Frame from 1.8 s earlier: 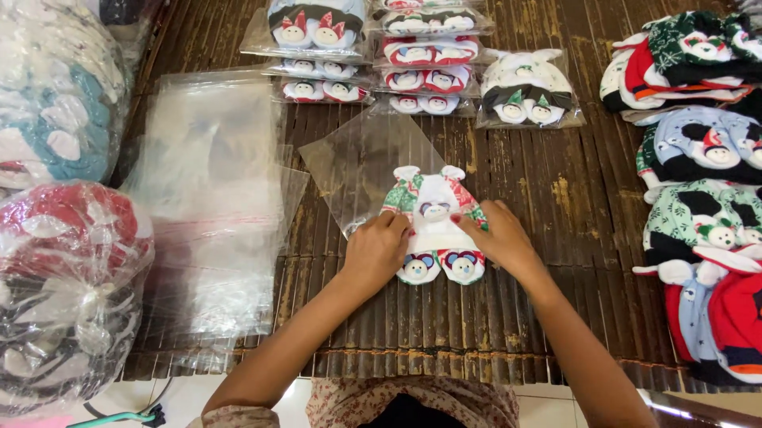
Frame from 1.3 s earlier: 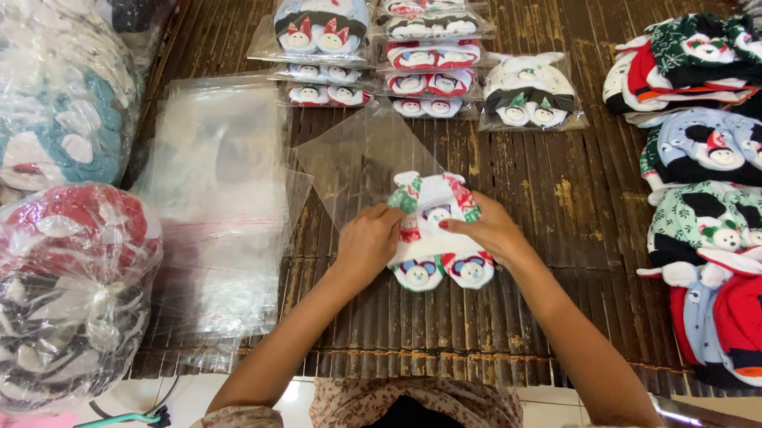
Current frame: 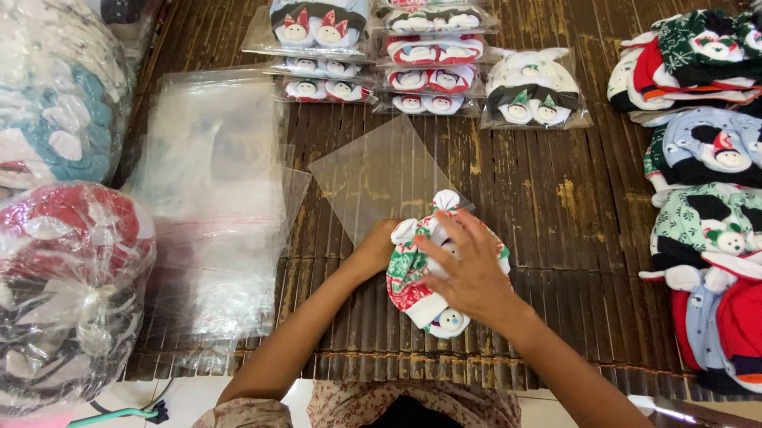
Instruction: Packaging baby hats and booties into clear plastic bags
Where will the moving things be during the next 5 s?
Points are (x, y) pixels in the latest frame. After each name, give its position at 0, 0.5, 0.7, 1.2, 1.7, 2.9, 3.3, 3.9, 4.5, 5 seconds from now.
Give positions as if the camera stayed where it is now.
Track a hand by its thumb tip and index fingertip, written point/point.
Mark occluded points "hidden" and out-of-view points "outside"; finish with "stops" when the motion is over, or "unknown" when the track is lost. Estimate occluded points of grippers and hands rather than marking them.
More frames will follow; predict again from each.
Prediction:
clear plastic bag: (381, 184) (378, 181) (380, 179) (381, 178) (383, 181) (385, 190) (385, 190) (376, 188) (378, 193) (380, 207)
left hand: (414, 251)/(417, 240) (413, 218)/(426, 216) (422, 232)/(436, 221) (440, 245)/(448, 237) (436, 245)/(444, 234) unknown
right hand: (413, 280)/(413, 234) (413, 284)/(401, 250) (414, 285)/(414, 264) (415, 288)/(425, 266) (415, 281)/(416, 256) (472, 246)/(469, 236) (485, 250)/(508, 245) (466, 256)/(484, 239) (450, 275)/(463, 246) (458, 267)/(465, 244)

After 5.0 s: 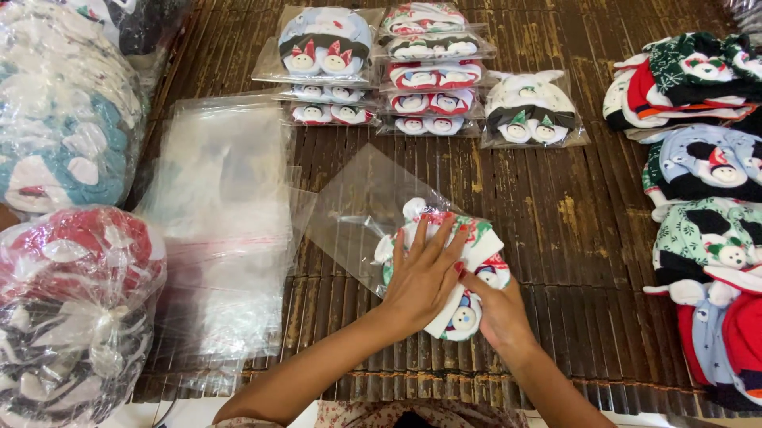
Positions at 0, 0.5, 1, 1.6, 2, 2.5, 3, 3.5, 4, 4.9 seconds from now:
red and green patterned baby hat and booties set: (443, 269) (442, 266) (440, 268) (435, 259) (427, 254) (427, 252) (425, 250) (426, 247) (433, 239) (432, 238)
clear plastic bag: (383, 219) (389, 231) (404, 240) (409, 238) (427, 251) (430, 256) (428, 256) (433, 263) (433, 267) (435, 261)
left hand: (453, 269)/(467, 231) (466, 273)/(476, 234) (487, 285)/(498, 252) (474, 297)/(489, 264) (490, 338)/(516, 303) (481, 344)/(519, 307) (479, 337)/(515, 305) (478, 349)/(503, 333) (418, 282)/(441, 252) (349, 210)/(313, 182)
right hand: (461, 276)/(468, 253) (464, 275)/(466, 262) (468, 279)/(467, 265) (481, 285)/(468, 271) (473, 308)/(459, 300) (416, 404)/(410, 384) outside/(413, 396) (535, 355)/(532, 356) (471, 316)/(466, 270) (488, 247)/(493, 226)

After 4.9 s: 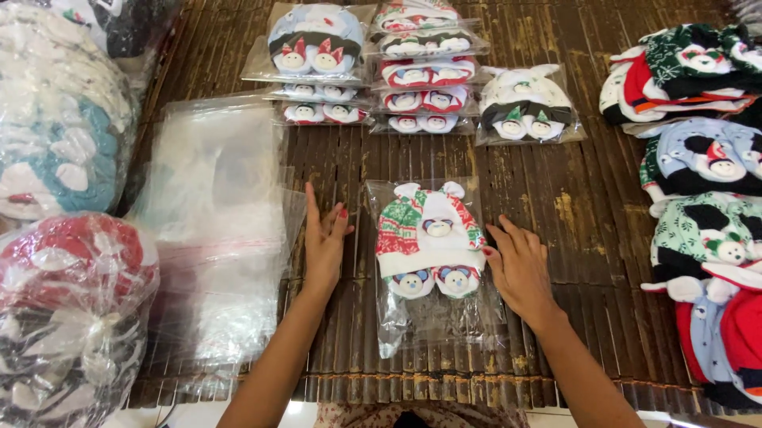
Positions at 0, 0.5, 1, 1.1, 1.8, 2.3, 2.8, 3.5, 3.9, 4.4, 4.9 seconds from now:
red and green patterned baby hat and booties set: (431, 240) (431, 240) (432, 239) (433, 231) (432, 225) (433, 225) (433, 218) (432, 221) (431, 220) (431, 217) (467, 213)
clear plastic bag: (435, 264) (435, 264) (435, 261) (436, 254) (436, 249) (436, 245) (435, 227) (434, 221) (432, 220) (431, 218) (467, 213)
left hand: (345, 213)/(308, 186) (353, 218)/(322, 184) (393, 261)/(364, 208) (395, 256)/(364, 208) (386, 268)/(366, 223) (376, 280)/(376, 277) (377, 269)/(379, 268) (372, 269)/(382, 268) (378, 278)/(378, 268) (382, 234)/(368, 219) (424, 241)/(416, 216)
right hand: (486, 249)/(490, 227) (491, 243)/(493, 241) (477, 249)/(483, 244) (480, 245)/(483, 236) (493, 259)/(498, 238) (508, 268)/(502, 268) (510, 258)/(500, 264) (501, 258)/(495, 260) (496, 262)/(495, 261) (489, 247)/(497, 225) (523, 251)/(518, 222)

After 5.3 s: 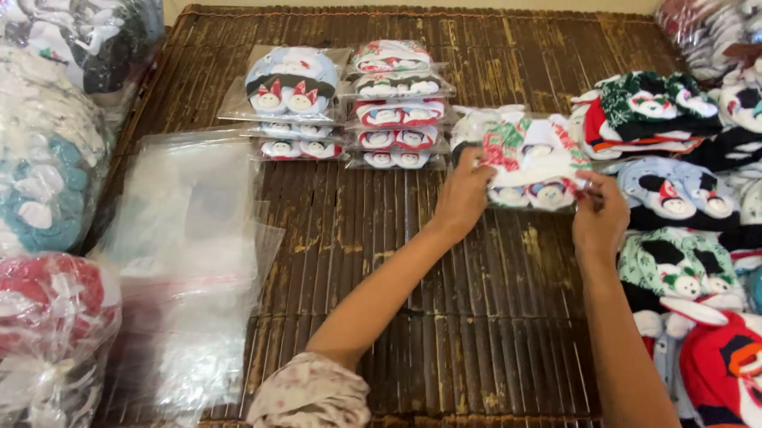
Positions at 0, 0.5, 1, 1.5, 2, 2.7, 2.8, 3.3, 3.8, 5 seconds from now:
red and green patterned baby hat and booties set: (533, 160) (520, 129) (506, 133) stops
clear plastic bag: (533, 160) (520, 129) (506, 133) stops
light blue baby hat with black brim: (676, 190) (676, 190) (676, 190) (676, 190) (676, 190) (676, 179) (671, 173) (396, 280) (398, 286) (408, 281)
light blue snowman bootie: (670, 197) (670, 197) (670, 197) (670, 197) (670, 197) (516, 257) (493, 266) (380, 310) (376, 311) (388, 304)
light blue snowman bootie: (712, 196) (712, 196) (712, 196) (712, 196) (712, 196) (562, 250) (539, 259) (418, 303) (423, 307) (433, 298)
left hand: (480, 187)/(491, 176) (484, 160)/(486, 147) (463, 272)/(469, 262) (390, 276)/(394, 260) (387, 277)/(390, 259) (383, 276)/(387, 257) (384, 279)/(390, 260) (386, 275)/(392, 254) (381, 274)/(373, 249) (370, 274)/(385, 251)
right hand: (585, 202)/(580, 175) (562, 168)/(560, 140) (481, 145)/(486, 123) (481, 144)/(493, 117) (552, 233)/(557, 204) (688, 191)/(697, 189) (678, 187)/(695, 186) (401, 309)/(397, 284) (421, 265)/(427, 256) (439, 255)/(445, 242)

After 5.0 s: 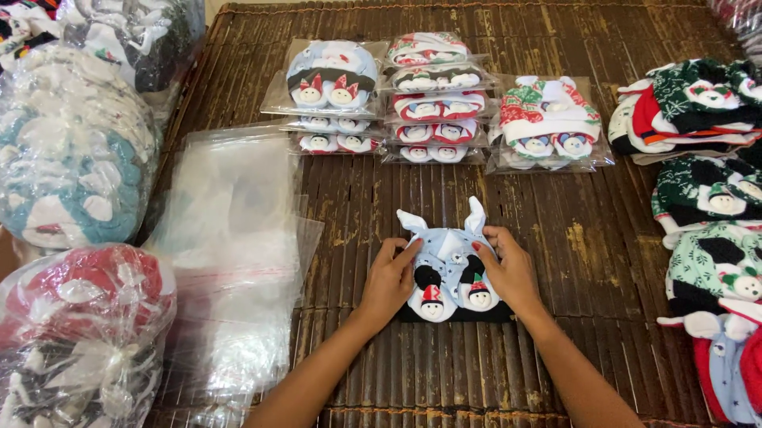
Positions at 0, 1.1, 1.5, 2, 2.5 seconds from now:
light blue snowman bootie: (431, 294) (438, 292) (432, 283) (450, 281) (504, 243)
light blue snowman bootie: (477, 288) (528, 236) (539, 256) stops
left hand: (408, 264)/(423, 241) (436, 277)/(441, 263) (421, 264)/(427, 249) (449, 305)/(427, 293) (442, 295)/(433, 294)
right hand: (477, 246)/(482, 233) (519, 264)/(516, 229) (436, 317)/(428, 289) (455, 292)/(449, 274) (532, 243)/(521, 236)

